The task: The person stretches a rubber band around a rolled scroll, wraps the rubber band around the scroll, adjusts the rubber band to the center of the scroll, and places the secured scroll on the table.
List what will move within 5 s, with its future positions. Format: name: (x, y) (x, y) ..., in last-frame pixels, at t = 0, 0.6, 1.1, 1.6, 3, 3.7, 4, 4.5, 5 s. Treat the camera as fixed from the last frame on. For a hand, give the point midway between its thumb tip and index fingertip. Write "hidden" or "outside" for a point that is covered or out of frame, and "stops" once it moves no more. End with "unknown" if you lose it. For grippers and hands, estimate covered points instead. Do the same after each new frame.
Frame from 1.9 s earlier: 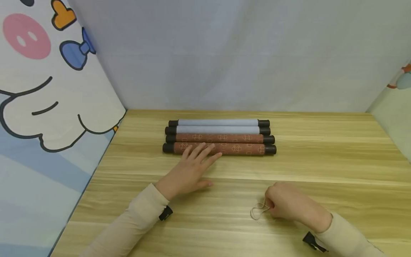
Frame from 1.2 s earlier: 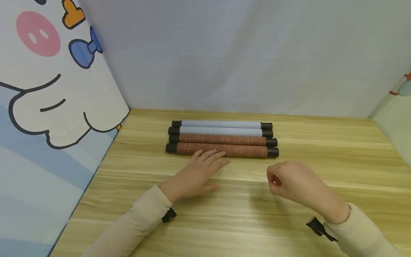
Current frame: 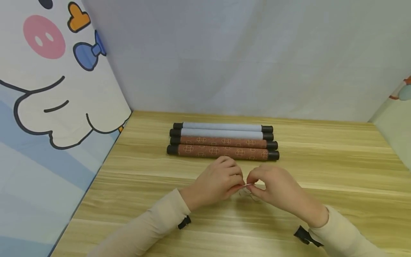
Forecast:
thin beige rubber band: (248, 186) (238, 202) (254, 201) (244, 204) (231, 218) (243, 203) (243, 204) (248, 200) (251, 195)
left hand: (238, 183) (226, 179) (245, 223) (226, 189) (224, 193) (213, 181) (212, 173) (204, 148) (201, 152)
right hand: (243, 184) (245, 210) (250, 184) (242, 204) (227, 221) (235, 206) (236, 206) (240, 202) (243, 198)

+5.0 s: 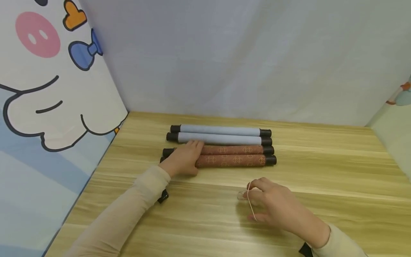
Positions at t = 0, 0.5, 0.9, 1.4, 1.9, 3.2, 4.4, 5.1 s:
brown patterned scroll: (219, 156) (211, 161) (218, 170) (217, 183) (209, 187) (206, 183) (210, 190) (207, 188)
thin beige rubber band: (249, 200) (273, 174) (279, 168) (280, 179) (268, 199) (264, 192) (267, 192) (269, 187)
left hand: (198, 155) (193, 160) (193, 168) (193, 173) (188, 176) (187, 174) stops
right hand: (241, 203) (258, 177) (262, 165) (267, 163) (277, 159) (271, 161) (262, 168) (258, 165)

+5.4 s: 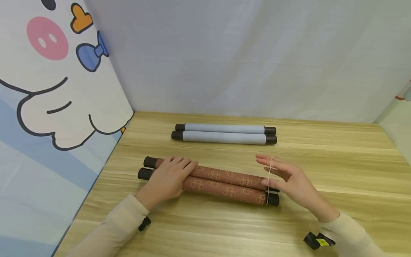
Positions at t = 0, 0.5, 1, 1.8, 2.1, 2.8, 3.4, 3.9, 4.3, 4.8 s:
brown patterned scroll: (209, 181) (204, 171) (209, 180) (206, 180) (206, 180) (206, 179) (208, 179) (209, 180) (209, 180) (215, 186)
thin beige rubber band: (269, 181) (266, 179) (272, 186) (268, 190) (268, 190) (270, 188) (272, 189) (272, 191) (276, 187) (278, 190)
right hand: (254, 167) (254, 170) (259, 170) (275, 162) (274, 164) (268, 176) (267, 185) (266, 187) (268, 171) (261, 162)

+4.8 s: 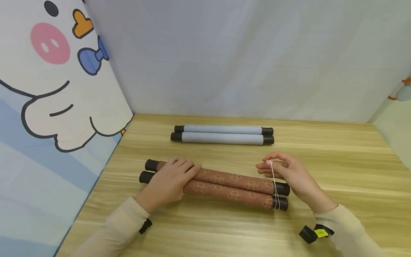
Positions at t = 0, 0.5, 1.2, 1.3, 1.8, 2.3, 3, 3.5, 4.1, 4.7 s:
brown patterned scroll: (215, 184) (214, 185) (206, 183) (206, 182) (205, 180) (204, 179) (204, 175) (209, 169) (203, 168) (205, 173)
thin beige rubber band: (275, 186) (267, 194) (262, 192) (262, 192) (260, 186) (260, 184) (260, 173) (261, 171) (252, 162) (254, 170)
left hand: (192, 172) (192, 173) (188, 172) (188, 173) (186, 172) stops
right hand: (258, 160) (248, 176) (265, 162) (268, 163) (267, 165) (266, 167) (256, 174) (252, 187) (272, 181) (271, 170)

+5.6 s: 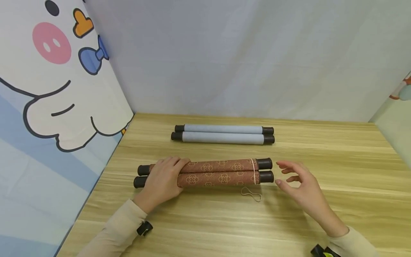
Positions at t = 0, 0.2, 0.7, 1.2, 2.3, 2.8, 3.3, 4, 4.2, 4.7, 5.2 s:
brown patterned scroll: (204, 173) (204, 173) (209, 176) (210, 175) (221, 186) (225, 187) (228, 186) (205, 175) (208, 173) (226, 163) (228, 162)
thin beige rubber band: (254, 171) (254, 171) (261, 178) (254, 176) (244, 188) (235, 190) (231, 188) (208, 175) (211, 173) (228, 164) (230, 162)
left hand: (185, 170) (185, 170) (191, 170) (191, 171) (200, 178) (202, 179) (203, 177) (187, 171) (191, 170) (210, 164) (214, 162)
right hand: (270, 169) (265, 170) (251, 174) (251, 174) (227, 181) (224, 183) (224, 181) (259, 173) (261, 170) (268, 166) (270, 169)

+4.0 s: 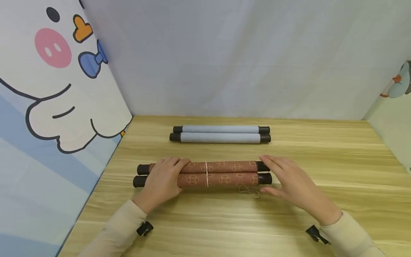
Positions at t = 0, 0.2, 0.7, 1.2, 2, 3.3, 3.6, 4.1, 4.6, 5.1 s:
brown patterned scroll: (204, 174) (206, 171) (223, 162) stops
thin beige rubber band: (207, 174) (209, 171) (225, 162) stops
thin beige rubber band: (249, 191) (249, 191) (249, 191) (249, 191) (249, 191) (232, 188) (228, 199) (237, 196) (229, 213) (220, 198)
left hand: (186, 171) (190, 170) (208, 163) (212, 162) (200, 162) (226, 190) (222, 196) (222, 198) (217, 194) (215, 193)
right hand: (256, 170) (257, 168) (264, 164) (266, 167) (258, 167) (230, 187) (229, 197) (237, 192) (226, 219) (215, 202)

